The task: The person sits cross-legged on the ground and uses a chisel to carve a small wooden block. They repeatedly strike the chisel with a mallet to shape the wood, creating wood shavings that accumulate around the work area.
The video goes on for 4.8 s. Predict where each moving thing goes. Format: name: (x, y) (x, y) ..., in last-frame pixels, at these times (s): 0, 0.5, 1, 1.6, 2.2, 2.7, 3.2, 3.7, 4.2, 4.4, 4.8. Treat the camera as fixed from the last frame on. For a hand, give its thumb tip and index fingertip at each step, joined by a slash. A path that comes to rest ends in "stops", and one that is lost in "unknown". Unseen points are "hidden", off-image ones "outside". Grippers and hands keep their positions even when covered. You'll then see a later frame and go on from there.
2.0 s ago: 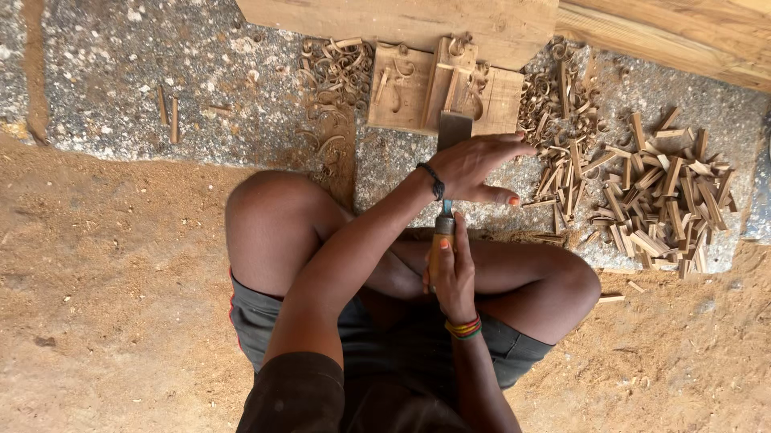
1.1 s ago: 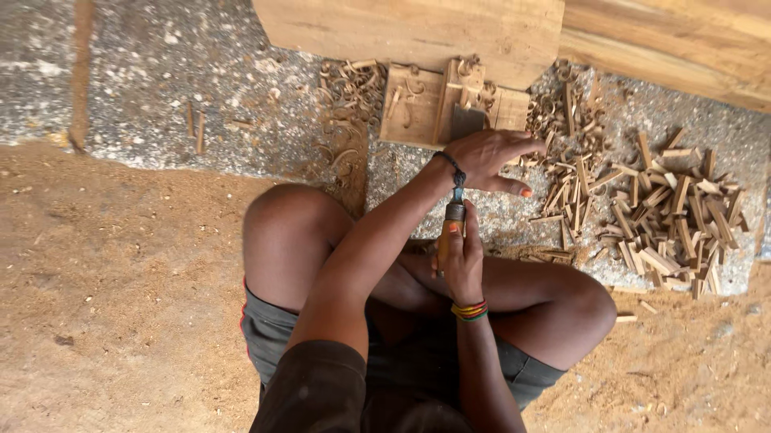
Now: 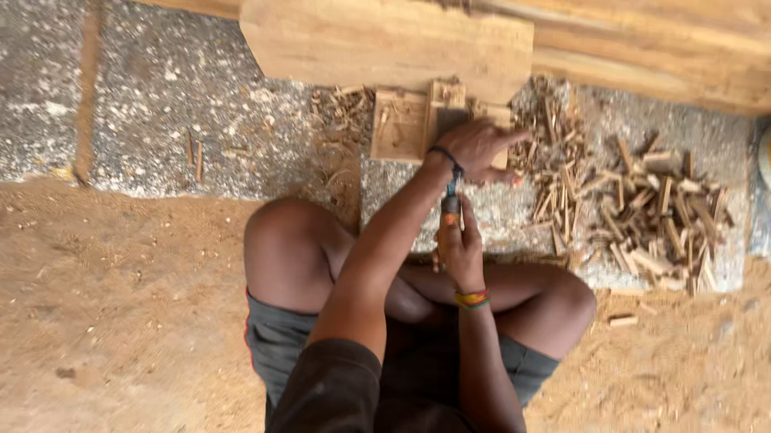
wide chisel with wooden handle: (452, 189) (479, 196) (466, 212) (459, 206) (456, 175) (452, 179) (491, 207) (476, 204) (475, 204) (467, 213) (458, 216)
left hand: (518, 181)/(538, 129) (529, 206)/(519, 189) (511, 216)/(493, 204) (503, 205)/(488, 194) (500, 175)/(475, 171) (498, 173)/(489, 164) (439, 147)/(429, 118) (439, 139)/(424, 119) (470, 141)/(448, 83) (516, 206)/(527, 145) (517, 226)/(529, 183)
right hand: (452, 218)/(459, 191) (482, 234)/(492, 207) (473, 251)/(479, 224) (466, 243)/(471, 217) (456, 209)/(464, 185) (456, 211)/(463, 189) (485, 243)/(498, 222) (473, 239)/(483, 216) (476, 240)/(486, 217) (471, 249)/(479, 223) (469, 251)/(471, 227)

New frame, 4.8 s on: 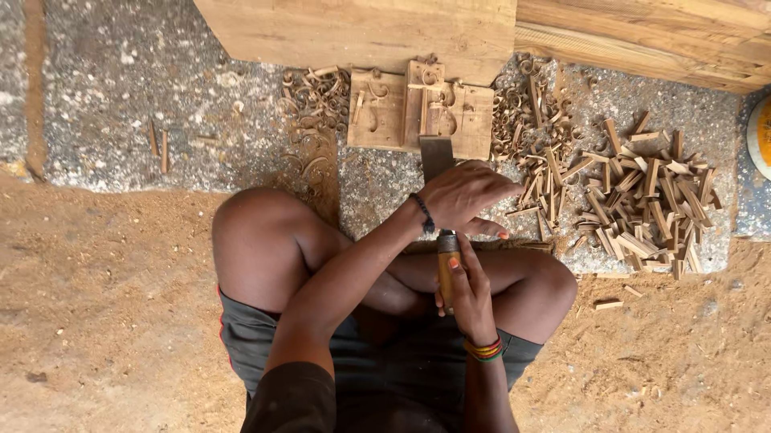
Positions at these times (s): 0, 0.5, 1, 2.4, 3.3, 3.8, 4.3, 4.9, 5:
wide chisel with wooden handle: (445, 221) (444, 220) (444, 215) (438, 188) (456, 214) (455, 221) (453, 218) (444, 217) (446, 214)
left hand: (506, 233)/(520, 187) (503, 217)/(510, 178) (506, 215)/(497, 196) (507, 176)/(498, 146) (513, 221)/(489, 208) (509, 221)/(485, 215) (509, 218)/(479, 211) (503, 220)/(471, 206) (504, 218)/(473, 206)
right hand: (455, 260)/(458, 233) (458, 264)/(460, 227) (457, 256)/(459, 224) (442, 226)/(450, 199) (467, 256)/(471, 228) (467, 260)/(471, 232) (466, 257)/(469, 228) (453, 254)/(457, 224) (455, 253)/(460, 220)

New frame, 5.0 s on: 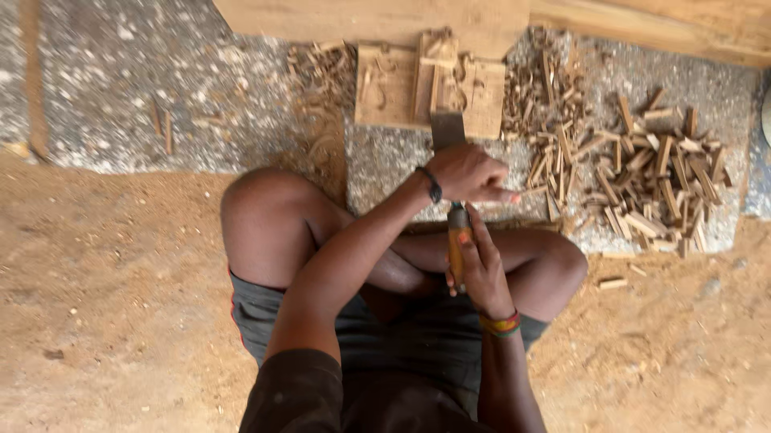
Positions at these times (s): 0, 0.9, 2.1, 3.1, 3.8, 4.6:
wide chisel with wooden handle: (455, 200) (453, 200) (449, 188) (448, 156) (491, 181) (472, 196)
left hand: (514, 203)/(482, 191) (507, 190)/(477, 182) (508, 187)/(478, 176) (512, 159)/(479, 147) (444, 125)/(433, 97) (428, 115)/(418, 91)
right hand: (465, 239)/(469, 205) (458, 236)/(465, 205) (453, 221)/(459, 193) (449, 194)/(458, 164) (489, 218)/(498, 192) (473, 233)/(481, 206)

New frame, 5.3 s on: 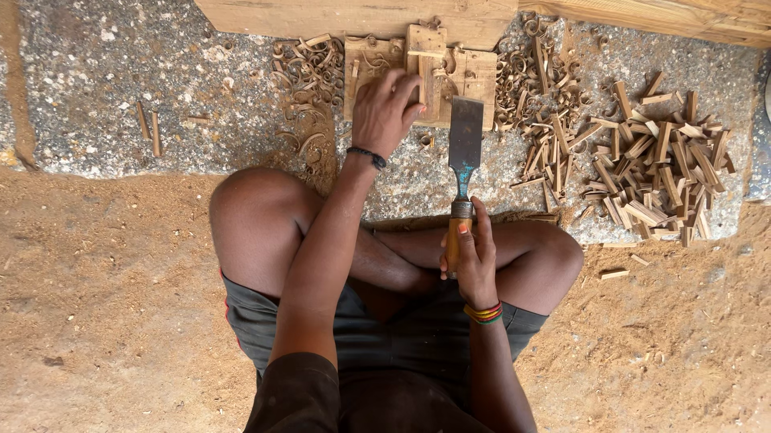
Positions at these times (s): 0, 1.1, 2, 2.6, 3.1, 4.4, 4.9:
wide chisel with wooden handle: (463, 188) (440, 192) (438, 186) (438, 179) (439, 160) (443, 178) (443, 154)
left hand: (422, 108)/(415, 79) (495, 193)/(505, 149) (498, 180)/(501, 139) (496, 177)/(492, 145) (501, 159)/(486, 132) (500, 181)/(469, 172) (496, 146)/(467, 136)
right hand: (464, 225)/(474, 197) (451, 229)/(455, 201) (446, 223)/(451, 194) (442, 214)/(447, 187) (437, 194)/(447, 166) (453, 217)/(455, 188) (447, 190)/(454, 160)

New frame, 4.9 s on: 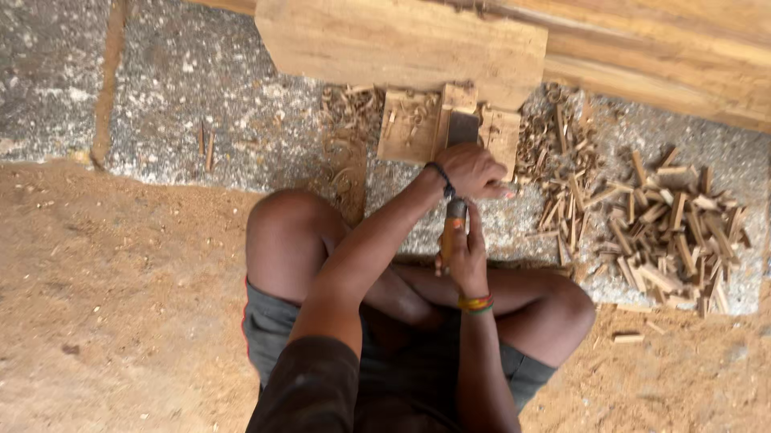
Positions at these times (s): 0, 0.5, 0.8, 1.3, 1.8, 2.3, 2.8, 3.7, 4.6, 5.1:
wide chisel with wooden handle: (458, 192) (516, 213) (506, 226) (480, 222) (479, 223) (481, 222) (482, 226) (478, 239) (489, 249) (497, 255)
thin wooden strip: (445, 126) (445, 126) (450, 125) (184, 130) (194, 137) (202, 146) (211, 157) stops
left hand: (508, 190)/(482, 179) (458, 154)/(435, 114) (442, 133)/(431, 131) (183, 144)/(171, 153) (191, 148)/(164, 149) (223, 133)/(182, 119) (318, 372)/(308, 290) outside (638, 294)/(648, 282) (634, 224)/(644, 231)
right hand: (459, 224)/(468, 198) (507, 243)/(520, 224) (495, 256)/(513, 236) (473, 250)/(489, 227) (465, 251)/(487, 231) (462, 252)/(488, 233) (460, 258)/(489, 234) (458, 272)/(485, 246) (465, 281)/(497, 255) (474, 299)/(496, 278)

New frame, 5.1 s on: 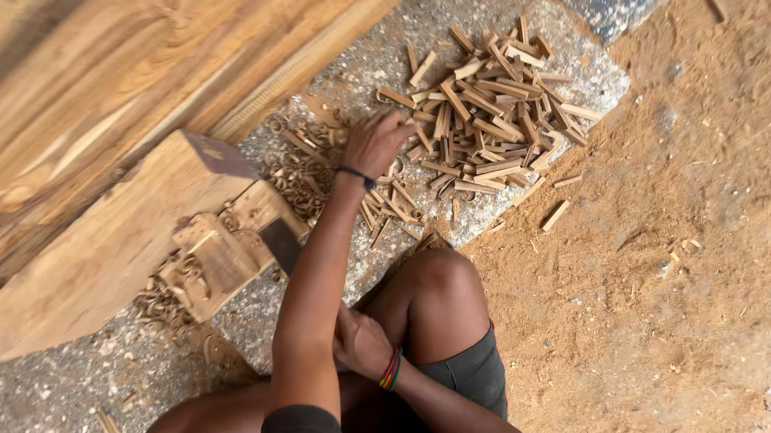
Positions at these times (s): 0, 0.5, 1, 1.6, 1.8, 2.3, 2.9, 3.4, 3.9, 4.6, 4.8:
wide chisel with wooden handle: (308, 283) (289, 274) (274, 282) (273, 283) (270, 281) (263, 303) (264, 304) (261, 304) (258, 302) (260, 295) (254, 297)
thin wooden strip: hidden (353, 133) (170, 263) (178, 252) (174, 260) (127, 275) stops
left hand: (397, 135)/(410, 129) (363, 147)/(349, 140) (190, 253)/(191, 264) (198, 229)/(202, 248) (182, 230)/(176, 239) (292, 278)/(264, 235) (301, 272)/(278, 238) (299, 280)/(276, 234) (295, 278)/(279, 232) (293, 277)/(287, 232) (290, 278)/(280, 227)
right hand: (324, 335)/(329, 297) (306, 328)/(311, 284) (285, 324)/(290, 279) (286, 324)/(289, 280) (286, 321)/(287, 277) (285, 331)/(285, 296) (272, 337)/(275, 304) (270, 335)/(274, 304) (257, 335)/(264, 302) (263, 330)/(270, 298) (254, 334)/(257, 298)

